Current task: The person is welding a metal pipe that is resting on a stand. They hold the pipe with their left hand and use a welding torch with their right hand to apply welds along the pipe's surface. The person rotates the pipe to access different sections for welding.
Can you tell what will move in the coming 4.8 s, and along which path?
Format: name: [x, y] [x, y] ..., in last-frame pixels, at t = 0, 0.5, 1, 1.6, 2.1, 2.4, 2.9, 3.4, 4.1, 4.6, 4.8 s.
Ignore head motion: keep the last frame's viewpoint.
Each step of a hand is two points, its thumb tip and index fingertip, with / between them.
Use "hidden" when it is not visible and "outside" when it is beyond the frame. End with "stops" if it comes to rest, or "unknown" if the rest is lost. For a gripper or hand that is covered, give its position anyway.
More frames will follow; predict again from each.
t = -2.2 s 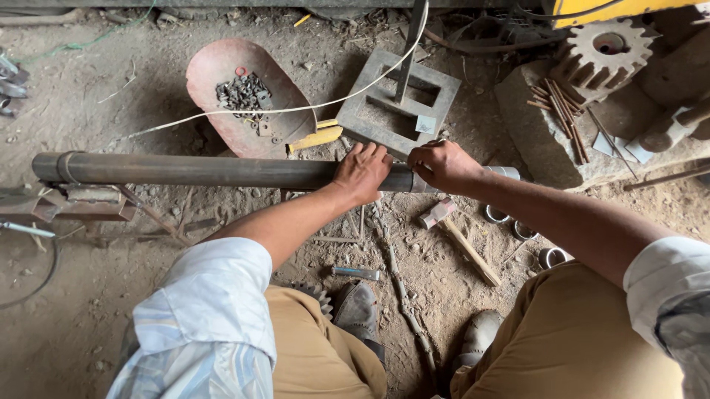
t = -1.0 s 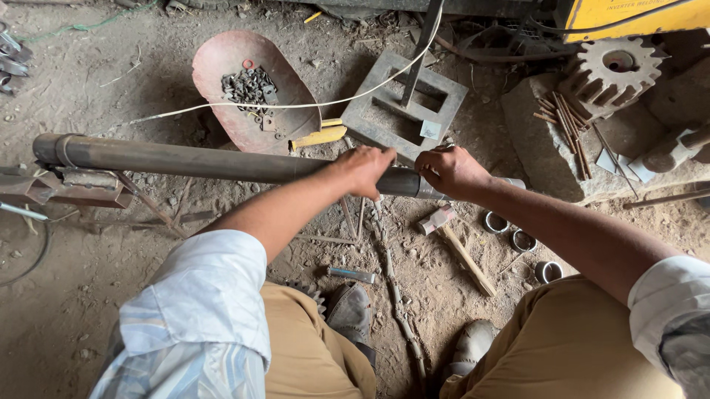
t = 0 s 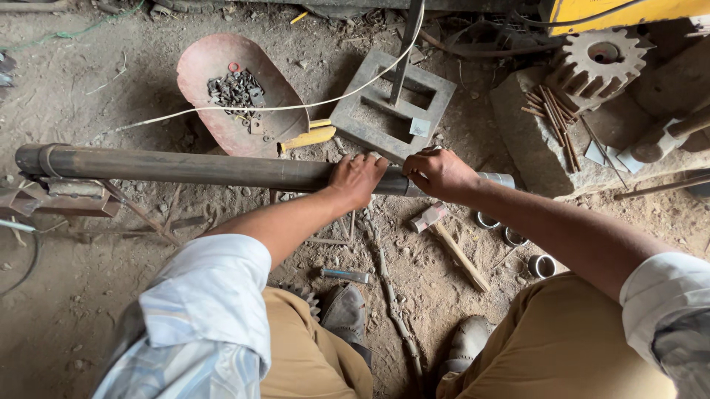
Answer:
left hand: [355, 186]/[383, 154] [362, 200]/[370, 171] [362, 203]/[367, 180] [360, 200]/[367, 183] [400, 213]/[404, 159] [395, 208]/[396, 168] [393, 212]/[390, 176] [387, 205]/[386, 186] [386, 209]/[382, 186] [378, 203]/[377, 186] [377, 197]/[380, 176]
right hand: [410, 174]/[408, 172] [408, 173]/[406, 172] [408, 176]/[405, 173] [402, 179]/[399, 180] [484, 149]/[481, 141] [490, 145]/[488, 150] [483, 223]/[481, 175] [479, 215]/[479, 178] [479, 211]/[479, 181] stops

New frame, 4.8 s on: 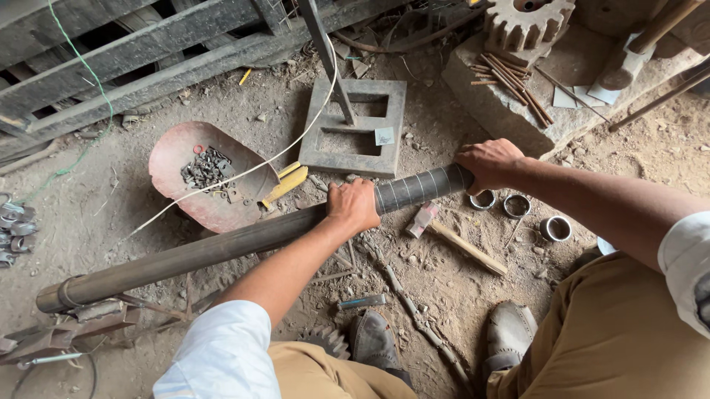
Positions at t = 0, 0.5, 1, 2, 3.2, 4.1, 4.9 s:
left hand: [366, 215]/[363, 194] [374, 224]/[364, 199] [372, 226]/[366, 208] [369, 216]/[352, 189] [368, 225]/[358, 204] [369, 223]/[360, 201] [371, 221]/[363, 194]

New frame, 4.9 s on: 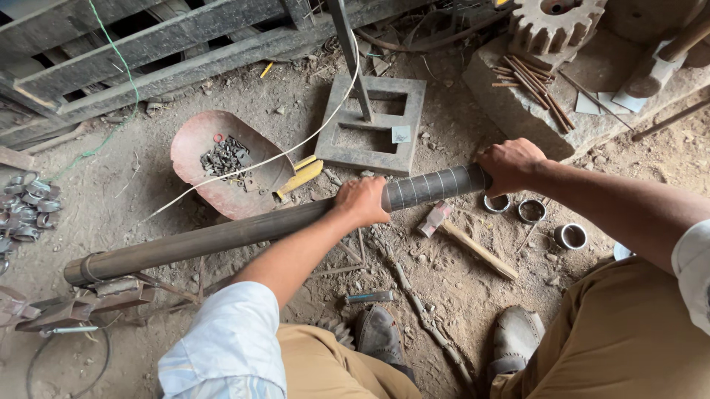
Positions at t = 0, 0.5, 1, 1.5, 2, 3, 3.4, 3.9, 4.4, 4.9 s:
left hand: [384, 218]/[377, 190] [382, 221]/[375, 196] [390, 218]/[382, 190] [389, 218]/[381, 187] [386, 218]/[378, 194] [384, 222]/[380, 204] [386, 221]/[380, 206] [386, 221]/[382, 201] [381, 214]/[378, 194] [385, 217]/[381, 190]

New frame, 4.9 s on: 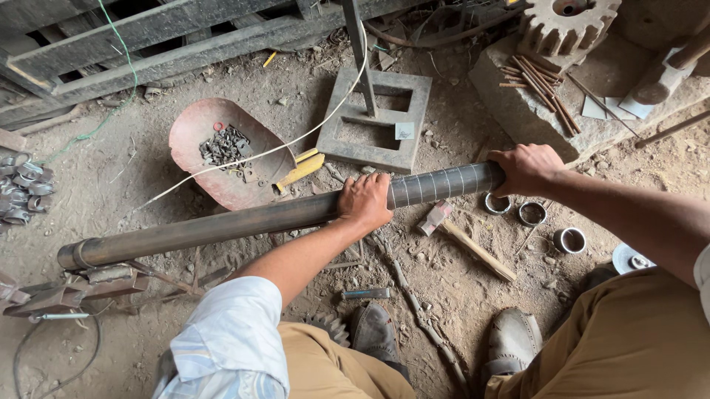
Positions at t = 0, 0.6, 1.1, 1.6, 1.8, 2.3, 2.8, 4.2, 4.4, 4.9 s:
left hand: [385, 213]/[381, 186] [378, 210]/[381, 188] [382, 212]/[380, 190] [381, 208]/[381, 188] [384, 210]/[382, 187] [399, 214]/[387, 177] [402, 206]/[388, 175] [371, 213]/[371, 165] stops
right hand: [489, 194]/[489, 166] [491, 196]/[494, 167] [491, 194]/[494, 168] [493, 192]/[494, 166] [491, 191]/[493, 163] [538, 177]/[529, 165] [539, 158]/[530, 159] [469, 137]/[461, 122] [418, 157]/[411, 151] [398, 174]/[394, 167]

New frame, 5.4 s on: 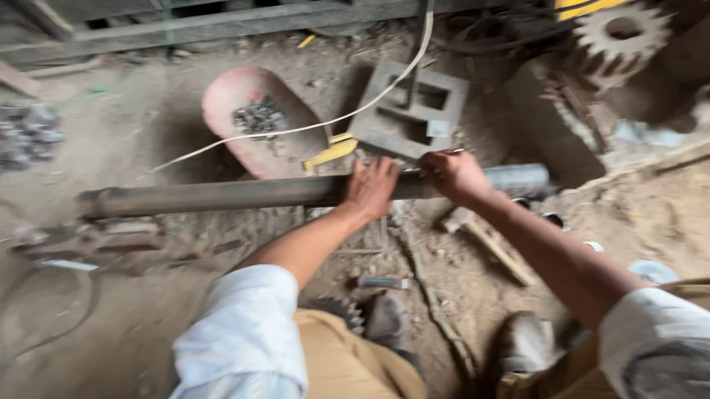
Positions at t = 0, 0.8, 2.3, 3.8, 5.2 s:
small white chalk stick: [449, 153] [450, 156] [450, 156] [450, 157] [476, 149]
left hand: [384, 200]/[398, 162] [397, 207]/[393, 177] [384, 208]/[393, 159] [382, 208]/[389, 162] [385, 202]/[390, 171]
right hand: [425, 171]/[421, 163] [425, 173]/[423, 169] [424, 172]/[422, 167] [425, 171]/[422, 168] [444, 155]/[441, 155]

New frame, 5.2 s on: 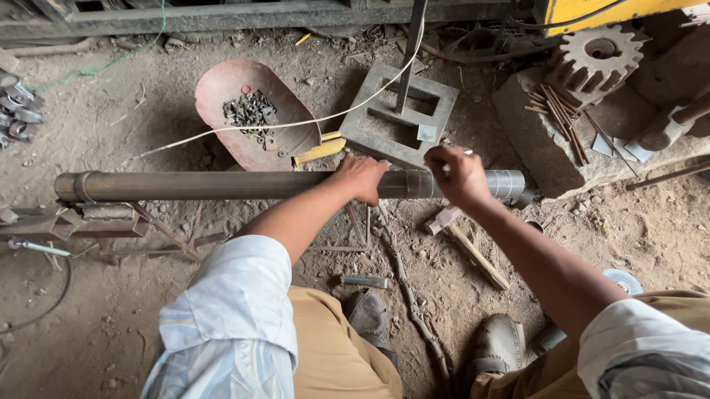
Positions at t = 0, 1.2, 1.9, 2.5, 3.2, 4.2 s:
long dark metal pipe: [290, 185] [279, 189] [283, 190] [288, 191] [277, 190] [273, 188]
left hand: [372, 202]/[378, 172] [401, 212]/[398, 176] [395, 206]/[388, 181] [393, 210]/[394, 168] [396, 211]/[398, 174] [397, 210]/[401, 169]
right hand: [432, 158]/[428, 159] [532, 175]/[536, 181] [538, 179]/[542, 185] [513, 199]/[491, 179] [497, 199]/[461, 181] [473, 201]/[431, 182]

